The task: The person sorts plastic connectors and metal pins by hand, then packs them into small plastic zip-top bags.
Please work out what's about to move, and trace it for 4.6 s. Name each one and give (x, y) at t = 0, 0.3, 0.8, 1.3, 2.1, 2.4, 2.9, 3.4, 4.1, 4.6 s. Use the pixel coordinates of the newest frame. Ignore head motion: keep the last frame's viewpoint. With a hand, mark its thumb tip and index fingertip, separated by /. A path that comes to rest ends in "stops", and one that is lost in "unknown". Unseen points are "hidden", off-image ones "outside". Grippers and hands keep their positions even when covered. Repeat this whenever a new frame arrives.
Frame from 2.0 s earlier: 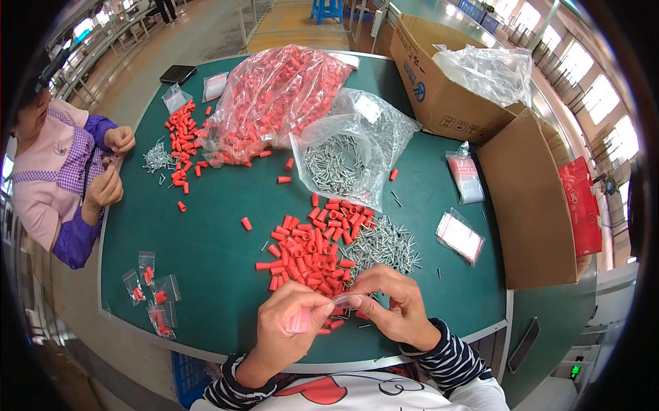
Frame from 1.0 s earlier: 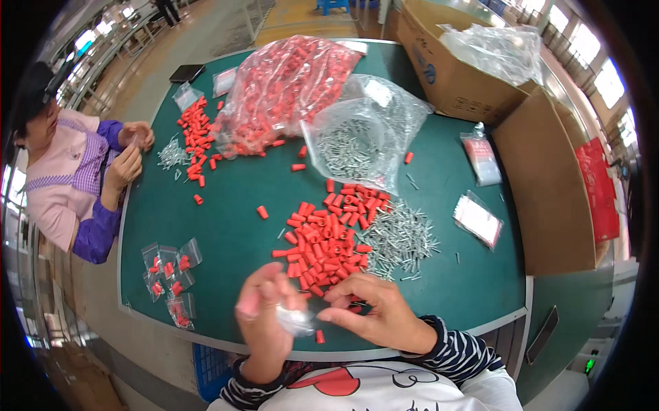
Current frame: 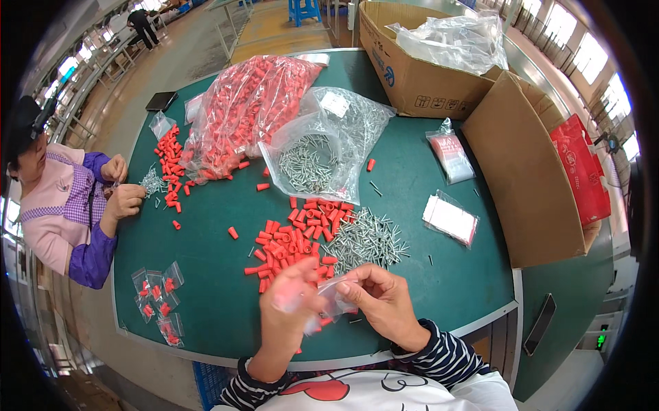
bundle of small zip bags with pink seals: (290, 302) (284, 299) (294, 296) (305, 306) (317, 305) (313, 301) (309, 300) (308, 305) (331, 343) (311, 319)
small clear zip bag: (336, 296) (325, 293) (340, 290) (347, 287) (359, 291) (354, 294) (350, 295) (351, 301) (353, 332) (335, 312)
left hand: (298, 281)/(304, 263) (302, 276)/(308, 267) (333, 289)/(332, 272) (343, 300)/(336, 294) (348, 298)/(348, 293) (345, 298)/(345, 294) (343, 294)/(341, 290) (342, 296)/(344, 290) (363, 350)/(362, 316) (353, 327)/(340, 297)
right hand: (343, 286)/(340, 282) (336, 287)/(330, 284) (347, 284)/(344, 277) (359, 296)/(363, 284) (372, 303)/(376, 296) (371, 313)/(372, 303) (367, 320)/(353, 295) (370, 318)/(359, 302) (376, 343)/(364, 334) (359, 260)/(359, 249)

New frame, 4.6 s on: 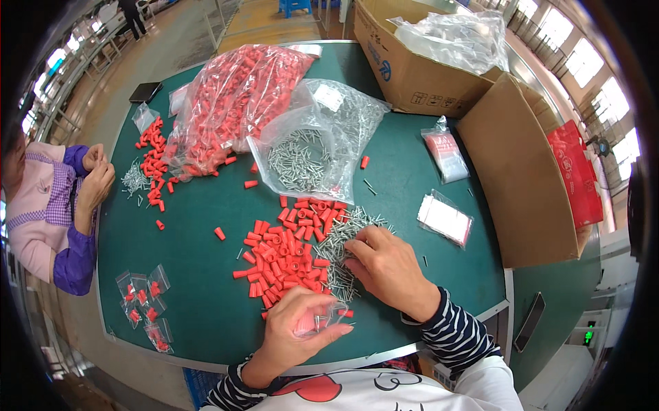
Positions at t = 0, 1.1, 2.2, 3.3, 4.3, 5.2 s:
bundle of small zip bags with pink seals: (305, 324) (311, 313) (283, 320) (299, 317) (285, 304) (281, 319)
small clear zip bag: (329, 315) (337, 304) (306, 308) (345, 303) (355, 293) (430, 296)
left hand: (348, 330)/(334, 300) (352, 320)/(336, 290) (324, 323)/(305, 293) (336, 311)/(330, 294) (297, 294)/(306, 275) (319, 306)/(321, 304)
right hand: (352, 261)/(352, 250) (370, 310)/(355, 292) (309, 268)/(297, 255) (343, 318)/(338, 294) (366, 294)/(366, 290) (446, 282)/(452, 273)

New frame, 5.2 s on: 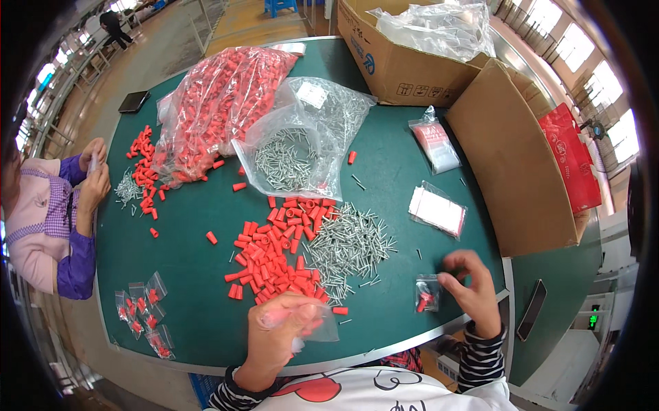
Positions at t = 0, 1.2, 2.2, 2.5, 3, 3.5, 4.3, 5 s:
bundle of small zip bags with pink seals: (276, 320) (302, 328) (307, 334) (311, 343) (318, 348) (309, 344) (304, 335) (303, 344)
small clear zip bag: (321, 324) (345, 331) (347, 335) (352, 340) (352, 345) (344, 334) (340, 324) (335, 339)
left hand: (313, 306)/(316, 303) (334, 325)/(338, 320) (337, 329)/(340, 324) (348, 360)/(351, 321) (357, 365)/(359, 335) (349, 352)/(342, 325) (345, 343)/(337, 312) (340, 356)/(335, 324)
right hand: (444, 276)/(449, 266) (358, 334)/(349, 325) (362, 338)/(356, 329) (377, 348)/(364, 340) (381, 349)/(363, 344) (380, 298)/(380, 293) (357, 336)/(349, 325) (359, 346)/(339, 340)

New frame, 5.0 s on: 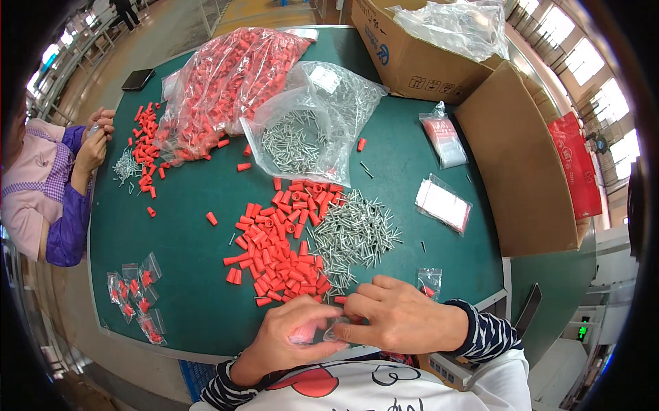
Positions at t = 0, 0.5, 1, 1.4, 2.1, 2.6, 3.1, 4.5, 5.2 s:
bundle of small zip bags with pink seals: (302, 334) (282, 326) (282, 318) (300, 319) (300, 320) (305, 324) (307, 320) (306, 308) (302, 320)
small clear zip bag: (336, 330) (316, 319) (313, 308) (330, 313) (359, 307) (357, 308) (356, 307) (413, 280) (413, 280)
small clear zip bag: hidden hidden hidden hidden hidden hidden hidden (335, 313) (355, 321)
left hand: (340, 347)/(336, 314) (325, 337)/(314, 303) (319, 326)/(307, 292) (340, 328)/(326, 291) (337, 312)/(334, 302) (343, 314)/(342, 308) (344, 310)/(344, 303) (334, 300)/(338, 288) (339, 314)/(340, 309)
right hand: (360, 337)/(341, 330) (314, 289)/(301, 274) (344, 296)/(328, 278) (358, 323)/(331, 308) (364, 319)/(361, 303) (364, 310)/(364, 303) (363, 308)/(359, 298) (354, 304)/(355, 300) (370, 317)/(374, 308)

